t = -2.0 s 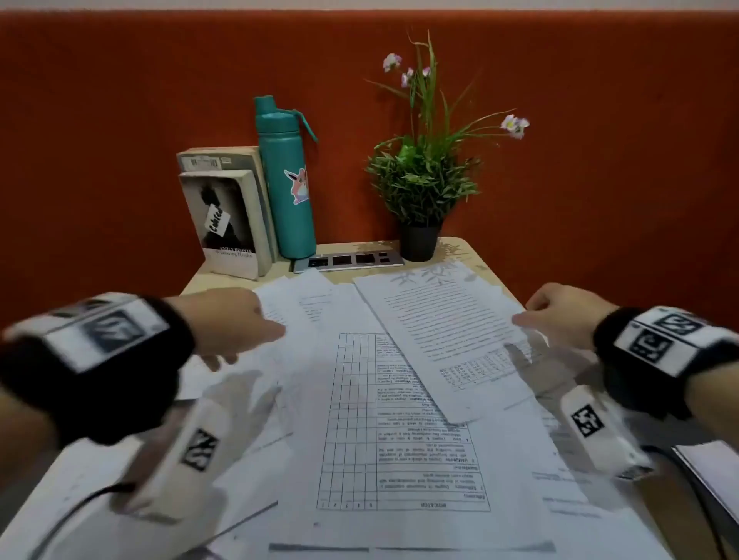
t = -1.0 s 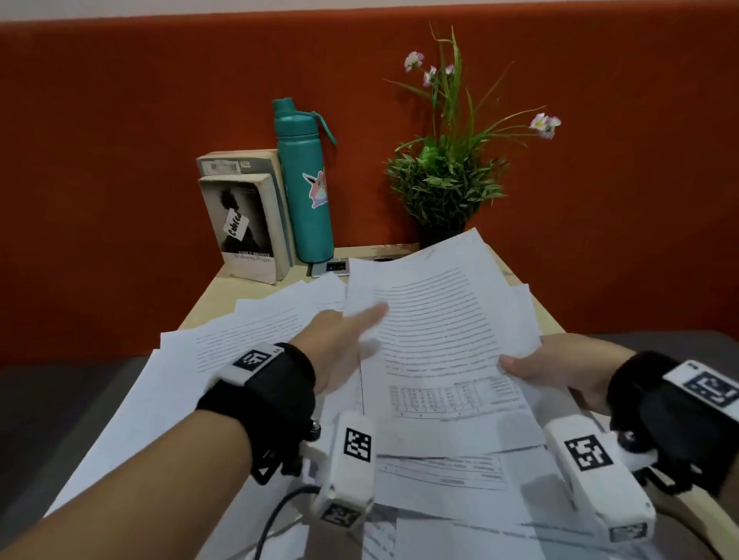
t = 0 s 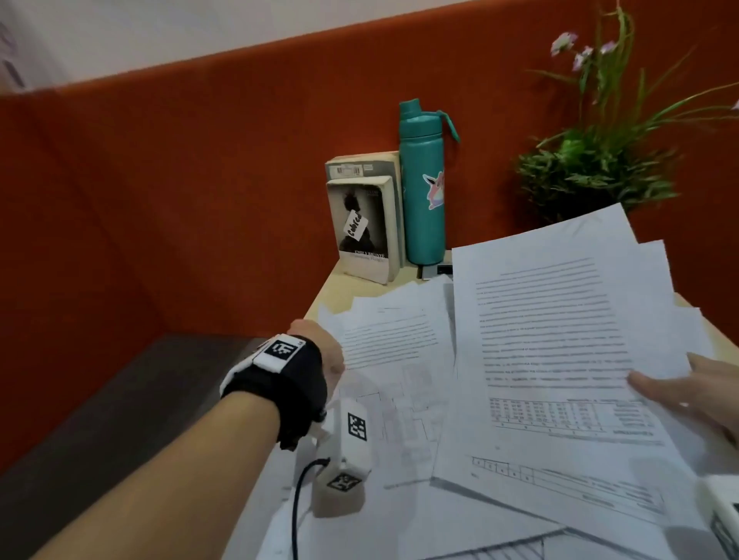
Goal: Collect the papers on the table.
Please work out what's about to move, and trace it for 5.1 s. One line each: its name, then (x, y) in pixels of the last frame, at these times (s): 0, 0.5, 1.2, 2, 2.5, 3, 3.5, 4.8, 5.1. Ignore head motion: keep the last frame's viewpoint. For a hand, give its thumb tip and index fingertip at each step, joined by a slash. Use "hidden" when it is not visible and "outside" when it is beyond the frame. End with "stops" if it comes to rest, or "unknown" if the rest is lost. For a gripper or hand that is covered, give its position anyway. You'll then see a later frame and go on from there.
stack of white printed papers: (560, 369) (564, 371) (520, 367) (501, 331) (499, 330) hidden hidden (475, 325) (481, 335)
left hand: (337, 367)/(316, 351) (382, 379)/(360, 371) (348, 329)/(358, 318) (397, 317)/(407, 305) (428, 323)/(410, 297) unknown
right hand: (626, 379)/(615, 373) (624, 390)/(608, 375) (606, 376)/(610, 362) (606, 324)/(582, 309) (558, 341)/(546, 315) unknown

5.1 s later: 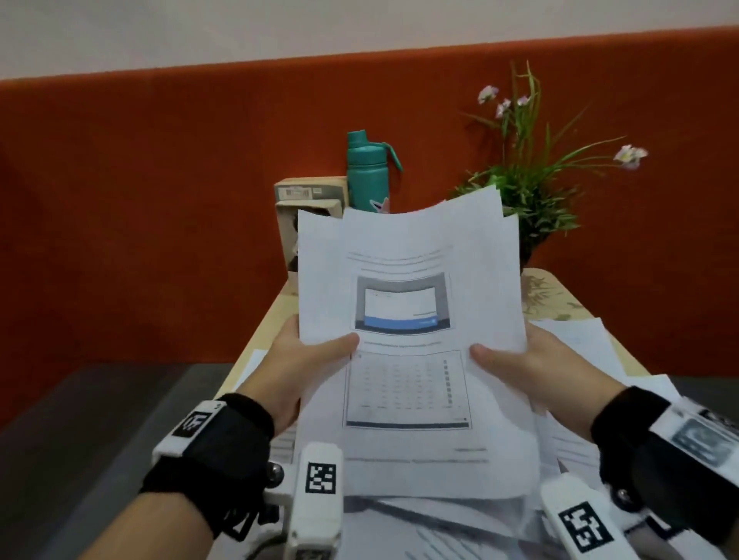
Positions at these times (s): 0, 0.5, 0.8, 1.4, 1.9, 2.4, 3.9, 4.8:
stack of white printed papers: (412, 349) (356, 378) (352, 372) (348, 385) (347, 397) (420, 378) hidden hidden
left hand: (352, 339)/(343, 312) (316, 388)/(327, 381) (309, 390)/(323, 388) (307, 394)/(319, 385) (309, 387)/(318, 374) (308, 366)/(319, 361) unknown
right hand: (466, 338)/(454, 321) (572, 378)/(595, 383) (637, 475)/(681, 482) (561, 412)/(571, 403) (694, 287)/(695, 283) (578, 324)/(558, 306) unknown

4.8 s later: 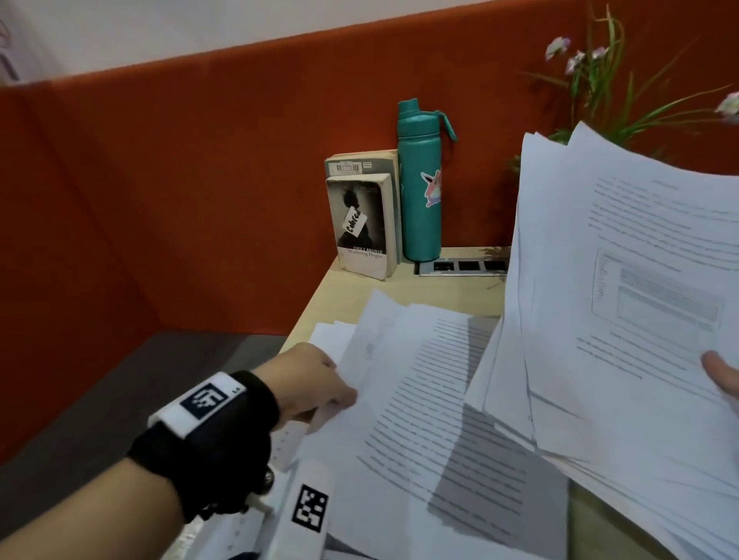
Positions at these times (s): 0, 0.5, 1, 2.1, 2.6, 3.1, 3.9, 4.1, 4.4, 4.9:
stack of white printed papers: hidden hidden hidden hidden hidden hidden hidden hidden (496, 298) (510, 329)

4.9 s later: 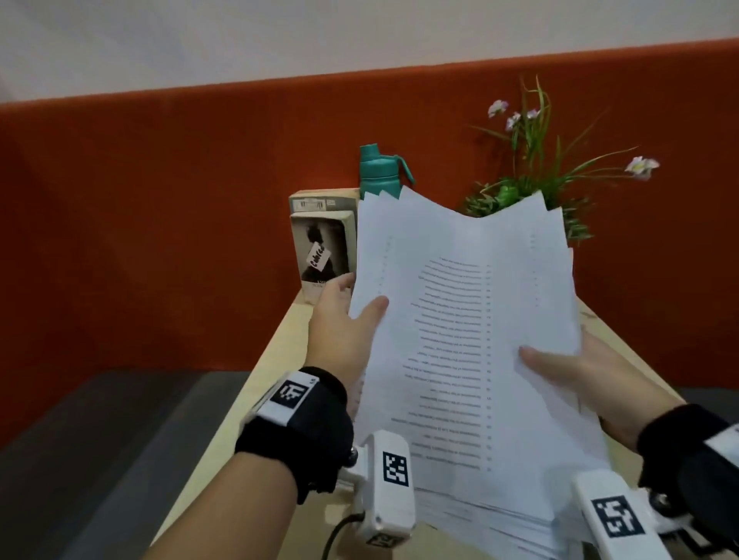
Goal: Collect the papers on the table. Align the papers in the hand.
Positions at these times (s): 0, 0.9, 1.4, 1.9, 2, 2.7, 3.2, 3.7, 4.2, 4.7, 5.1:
stack of white printed papers: (468, 364) (467, 237) (441, 278) (443, 291) (441, 255) (430, 260) (443, 271) (437, 274) (446, 266) stops
left hand: (384, 297)/(360, 274) (367, 229)/(327, 191) (356, 242)/(322, 213) (359, 255)/(351, 240) (356, 238)/(325, 216) (348, 182)/(292, 166) (482, 169)/(437, 61) (534, 207)/(557, 77) (363, 229)/(362, 213) (368, 182)/(310, 169) (374, 218)/(356, 206)
right hand: (521, 340)/(504, 320) (556, 208)/(593, 194) (529, 232)/(549, 197) (501, 256)/(507, 236) (514, 220)/(532, 204) (498, 225)/(507, 202) (501, 235)/(509, 204) (499, 226)/(503, 202) (511, 229)/(515, 213) (516, 220)/(516, 204) (526, 224)/(517, 213)

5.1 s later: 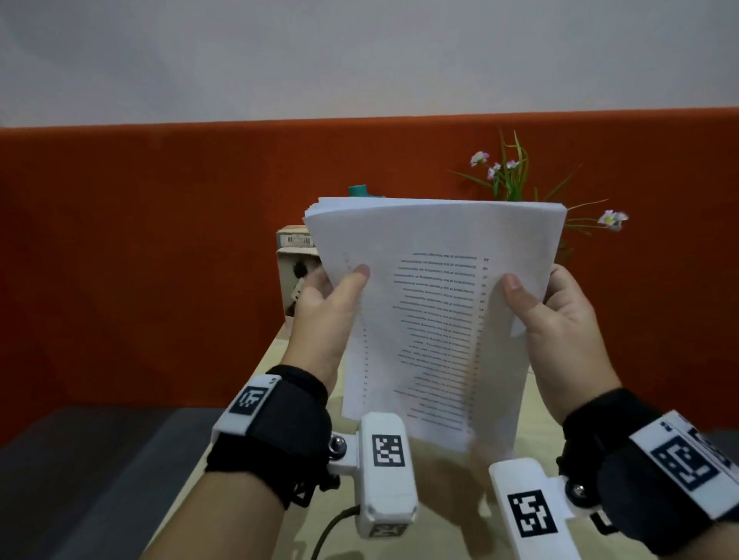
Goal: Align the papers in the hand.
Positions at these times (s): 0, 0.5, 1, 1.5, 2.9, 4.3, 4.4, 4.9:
stack of white printed papers: (433, 318) (428, 319) (427, 320) (421, 306) (428, 322) (435, 360) (438, 328) (460, 289)
left hand: (361, 264)/(343, 250) (361, 281)/(360, 273) (365, 282)/(368, 272) (350, 258)/(329, 246) (462, 225)/(451, 199) (330, 342)/(335, 329) (338, 290)/(343, 278) (367, 208)/(303, 136)
right hand: (508, 275)/(500, 264) (507, 312)/(525, 306) (480, 317)/(492, 307) (482, 275)/(489, 258) (470, 310)/(462, 287) (530, 350)/(531, 340) (532, 305)/(585, 271) (517, 270)/(517, 253)

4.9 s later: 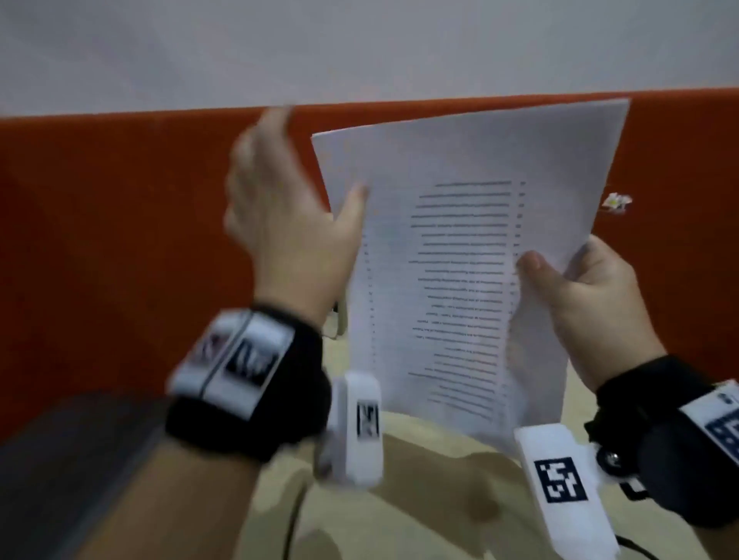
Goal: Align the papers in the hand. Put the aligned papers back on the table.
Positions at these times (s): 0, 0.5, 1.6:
stack of white printed papers: (462, 271) (459, 333) (435, 509)
left hand: (369, 190)/(304, 117) (358, 322)/(361, 305) (347, 465)/(343, 464)
right hand: (520, 252)/(519, 234) (517, 324)/(515, 298) (505, 452)/(517, 420)

